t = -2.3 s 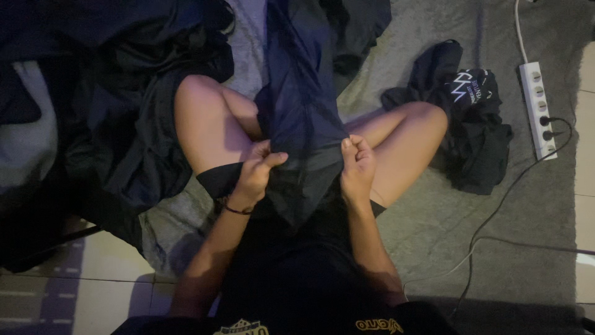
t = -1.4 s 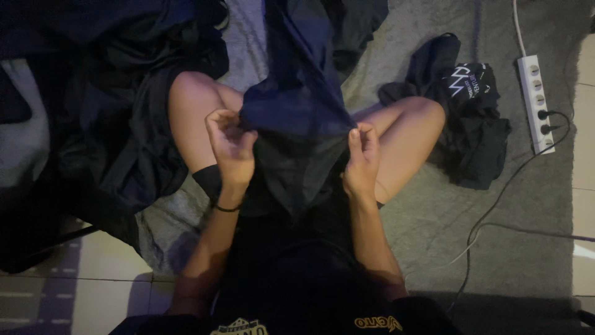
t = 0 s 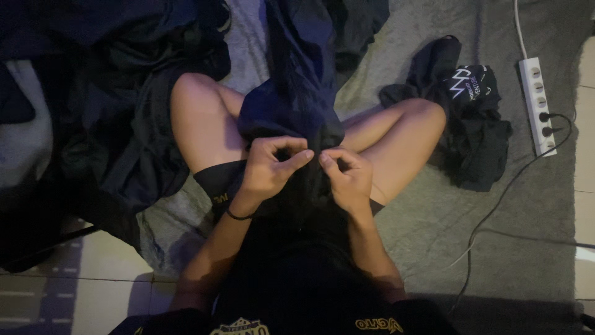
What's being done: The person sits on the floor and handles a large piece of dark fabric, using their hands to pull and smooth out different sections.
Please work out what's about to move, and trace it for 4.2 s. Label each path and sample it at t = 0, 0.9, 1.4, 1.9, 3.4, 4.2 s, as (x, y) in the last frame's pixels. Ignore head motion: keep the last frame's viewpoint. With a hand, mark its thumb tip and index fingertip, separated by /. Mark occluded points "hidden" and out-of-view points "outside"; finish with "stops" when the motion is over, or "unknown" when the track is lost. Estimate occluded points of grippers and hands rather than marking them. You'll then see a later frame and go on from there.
large dark navy fabric: (302, 98) (301, 90) (300, 82) stops
left hand: (312, 158)/(311, 152) (298, 133)/(273, 125) (296, 103)/(297, 99) (288, 96)/(293, 94) (302, 113)/(303, 116) (294, 113)/(292, 114)
right hand: (323, 160)/(322, 161) (321, 153)/(324, 161) (311, 115)/(319, 119) (312, 109)/(315, 111) (313, 133)/(323, 120) (315, 137)/(328, 136)

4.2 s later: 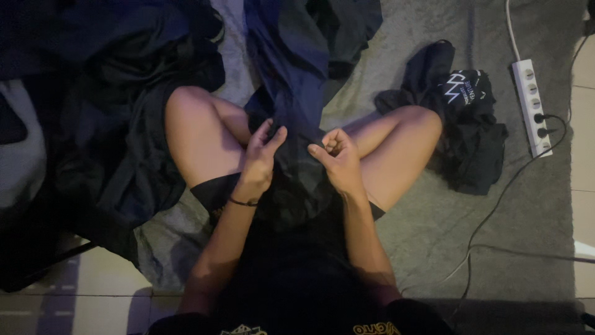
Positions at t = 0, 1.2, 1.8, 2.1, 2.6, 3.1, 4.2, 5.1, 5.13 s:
large dark navy fabric: (297, 98) (299, 101) (300, 99) (298, 98) (299, 98) (304, 102) (313, 106) stops
left hand: (289, 129)/(288, 129) (295, 155)/(297, 125) (294, 137)/(295, 133) (288, 143)/(287, 129) (288, 124)/(282, 112) (300, 47)/(291, 31) (277, 112)/(274, 114) (282, 126)/(267, 131) (288, 131)/(274, 138)
right hand: (311, 151)/(325, 150) (326, 148)/(331, 150) (323, 155)/(330, 153) (326, 151)/(330, 153) (320, 146)/(326, 154) (298, 171)/(321, 175) (318, 180)/(338, 180) (345, 155)/(341, 160) (346, 155)/(343, 159)

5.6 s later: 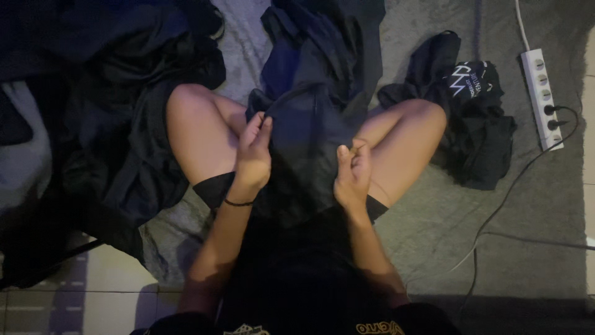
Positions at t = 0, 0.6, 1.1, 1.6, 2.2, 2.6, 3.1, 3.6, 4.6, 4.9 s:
large dark navy fabric: (311, 102) (312, 102) (312, 102) (313, 102) (314, 100) (311, 101) (309, 99) (316, 95) (324, 56) (315, 66)
left hand: (263, 124)/(270, 127) (261, 132)/(262, 125) (276, 172)/(263, 142) (295, 148)/(291, 149) (283, 150)/(282, 142) (286, 154)/(285, 136) (280, 160)/(279, 133) (311, 201)/(312, 197) (307, 172)/(304, 147) (313, 154)/(313, 161)
right hand: (346, 151)/(345, 153) (316, 172)/(325, 171) (306, 202)/(327, 198) (304, 194)/(328, 201) (314, 157)/(315, 151) (321, 157)/(327, 163) (311, 170)/(319, 152) (287, 30)/(297, 3) outside (342, 3)/(358, 21)

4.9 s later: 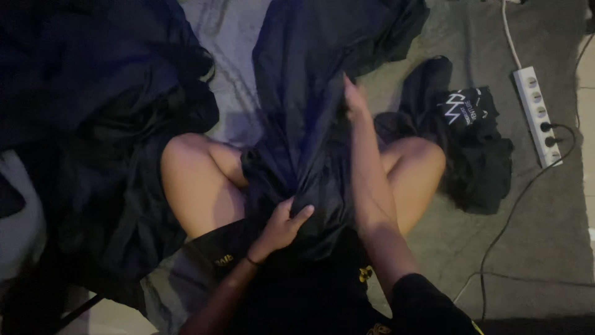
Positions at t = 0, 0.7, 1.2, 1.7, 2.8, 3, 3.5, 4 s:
large dark navy fabric: (311, 116) (304, 134) (299, 138) (311, 131) (313, 148) (312, 150) (312, 159) (313, 155)
left hand: (315, 209)/(316, 214) (259, 198)/(253, 220) (294, 207)/(291, 197) (291, 188)/(288, 186) (279, 189)/(278, 178) (273, 189)/(273, 180) (268, 205)/(260, 190) (268, 201)/(259, 188)
right hand: (334, 52)/(351, 63) (317, 109)/(320, 119) (328, 70)/(344, 38) (311, 176)/(319, 184) (340, 206)/(341, 204) (353, 203)/(359, 206) (373, 200)/(372, 201) (348, 214)/(354, 226)

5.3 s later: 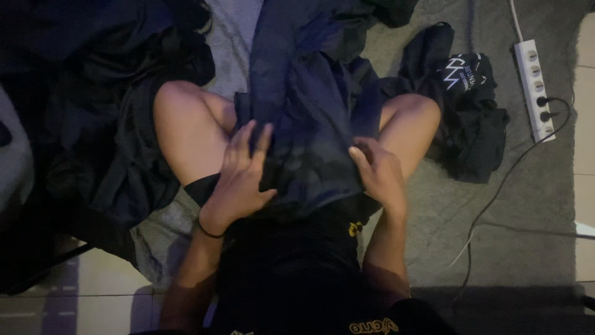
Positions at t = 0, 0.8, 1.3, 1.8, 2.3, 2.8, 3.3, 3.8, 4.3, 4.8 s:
large dark navy fabric: (309, 102) (303, 98) (308, 100) (309, 99) (311, 99) (311, 99) (311, 99) (312, 98) (315, 99) (323, 100)
left hand: (278, 197)/(270, 130) (321, 183)/(310, 177) (305, 144)/(300, 141) (286, 121)/(287, 132) (291, 112)/(284, 120) (282, 115)/(277, 113) (280, 152)/(295, 143) (301, 161)/(287, 148) (285, 128)/(284, 126) (288, 131)/(302, 110)
right hand: (352, 151)/(354, 144) (322, 127)/(324, 120) (334, 134)/(332, 127) (335, 143)/(337, 152) (346, 148)/(338, 149) (342, 154)/(363, 163) (335, 169)/(346, 163) (336, 171)/(364, 148) (352, 151)/(363, 155) (393, 128)/(381, 143)

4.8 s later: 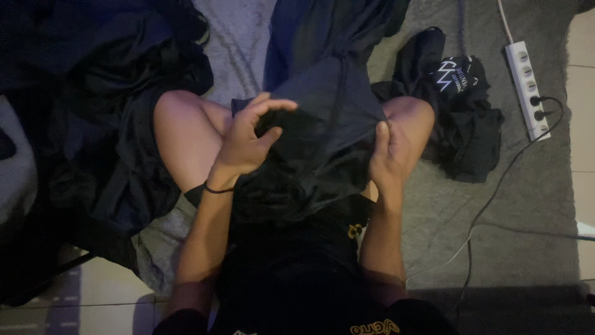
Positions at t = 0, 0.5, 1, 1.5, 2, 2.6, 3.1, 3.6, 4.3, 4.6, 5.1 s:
large dark navy fabric: (316, 102) (313, 103) (309, 102) (310, 102) (310, 103) (312, 104) (306, 103) stops
left hand: (283, 133)/(296, 112) (279, 111)/(278, 80) (250, 107)/(255, 82) (255, 114)/(258, 83) (250, 116)/(259, 90) (247, 125)/(258, 93) (254, 160)/(260, 156) (311, 185)/(308, 177) (304, 130)/(284, 126) (298, 120)/(283, 125) (284, 114)/(283, 132)
right hand: (386, 128)/(375, 143) (371, 126)/(371, 124) (361, 135)/(361, 141) (374, 135)/(378, 136) (384, 133)/(382, 139) (396, 137)/(393, 129) (348, 183)/(347, 186) (327, 199)/(328, 193) (307, 150)/(326, 159) (297, 158)/(315, 165) (320, 138)/(311, 138)

